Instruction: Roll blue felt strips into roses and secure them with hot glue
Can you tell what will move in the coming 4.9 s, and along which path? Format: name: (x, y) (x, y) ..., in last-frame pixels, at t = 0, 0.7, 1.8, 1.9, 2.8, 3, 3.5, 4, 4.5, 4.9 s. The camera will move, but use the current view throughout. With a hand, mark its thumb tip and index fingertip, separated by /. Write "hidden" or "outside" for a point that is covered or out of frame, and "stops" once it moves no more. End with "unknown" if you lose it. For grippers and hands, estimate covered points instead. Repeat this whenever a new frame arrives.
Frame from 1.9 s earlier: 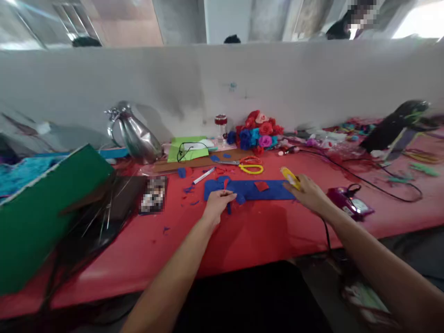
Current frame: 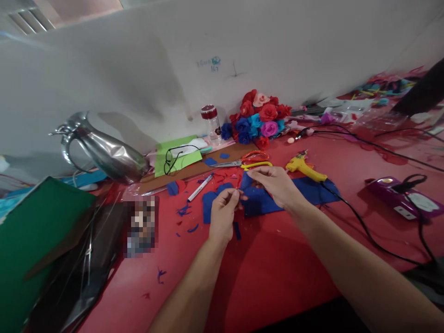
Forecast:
right hand: (246, 173)/(246, 177) (243, 175)/(244, 179) (244, 171)/(245, 177) (245, 172)/(245, 175) (236, 188)/(239, 192) (235, 188)/(239, 193) (249, 174)/(246, 176) (234, 189)/(236, 191) (237, 188)/(240, 191) (235, 189)/(239, 193)

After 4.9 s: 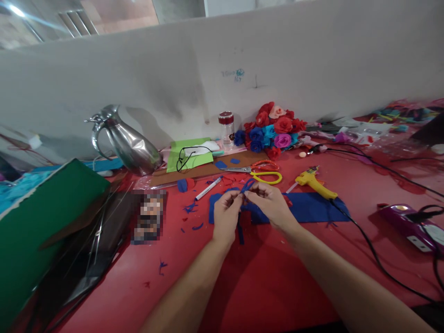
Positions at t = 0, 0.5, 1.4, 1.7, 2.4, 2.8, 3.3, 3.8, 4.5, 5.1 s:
left hand: (245, 195)/(245, 199) (241, 196)/(241, 195) (237, 198)/(244, 192) (238, 197)/(246, 193) (246, 196)/(241, 198) (245, 195)/(241, 190) (245, 195)/(240, 194) (248, 197)/(243, 194) (248, 197)/(243, 193) (246, 196)/(239, 194)

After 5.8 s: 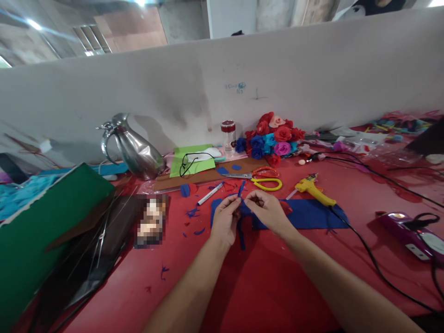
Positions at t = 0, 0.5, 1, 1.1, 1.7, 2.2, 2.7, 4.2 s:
yellow hot glue gun: (313, 190) (317, 177) (319, 168) (296, 173) (265, 189) stops

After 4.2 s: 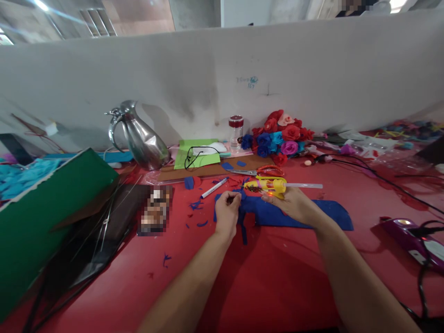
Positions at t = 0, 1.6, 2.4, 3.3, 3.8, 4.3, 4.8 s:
yellow hot glue gun: (271, 186) (305, 183) (312, 186) stops
thin stem with blue and red felt: (243, 189) (252, 189) (247, 185) (248, 187) (260, 179) (254, 190) (255, 187)
left hand: (242, 195)/(239, 198) (252, 196)/(246, 196) (252, 196)/(249, 197) (253, 197)/(248, 198) (236, 194)/(237, 190) (248, 195)/(249, 194) (249, 196)/(250, 196)
right hand: (262, 196)/(257, 194) (305, 181)/(304, 176) (251, 195)/(249, 192) (248, 198)/(248, 195) (253, 190)/(255, 191) (249, 198)/(253, 201) (251, 193)/(254, 196)

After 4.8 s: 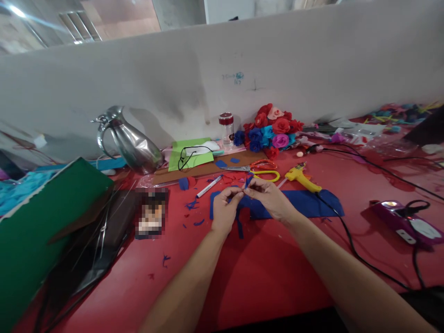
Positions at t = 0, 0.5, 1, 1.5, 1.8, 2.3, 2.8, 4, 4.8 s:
thin stem with blue and red felt: (247, 183) (215, 174) (229, 175) (234, 176) (216, 186) stops
small blue felt petal: hidden (246, 196) (241, 180) (242, 180) (239, 184) (243, 183) (240, 187) (239, 194) (240, 189)
left hand: (242, 192)/(242, 192) (219, 186)/(219, 186) (231, 188)/(231, 188) (236, 188)/(234, 191) (241, 190)/(238, 188) (242, 191)/(241, 190) (242, 191)/(240, 191) (241, 192)/(240, 194) (239, 196)/(238, 198)
right hand: (243, 189)/(246, 191) (242, 199)/(237, 191) (248, 182)/(250, 187) (247, 184)/(250, 186) (243, 192)/(243, 192) (244, 190)/(243, 191) (242, 193)/(242, 189) (244, 192)/(236, 191) (248, 186)/(247, 189)

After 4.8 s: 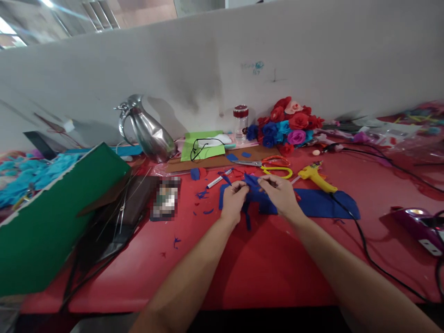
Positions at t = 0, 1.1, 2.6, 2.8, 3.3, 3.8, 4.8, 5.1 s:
right hand: (259, 180)/(258, 183) (253, 183)/(254, 186) (257, 197)/(254, 196) (258, 193)/(257, 194) (257, 190)/(255, 187) (255, 186)/(255, 190) stops

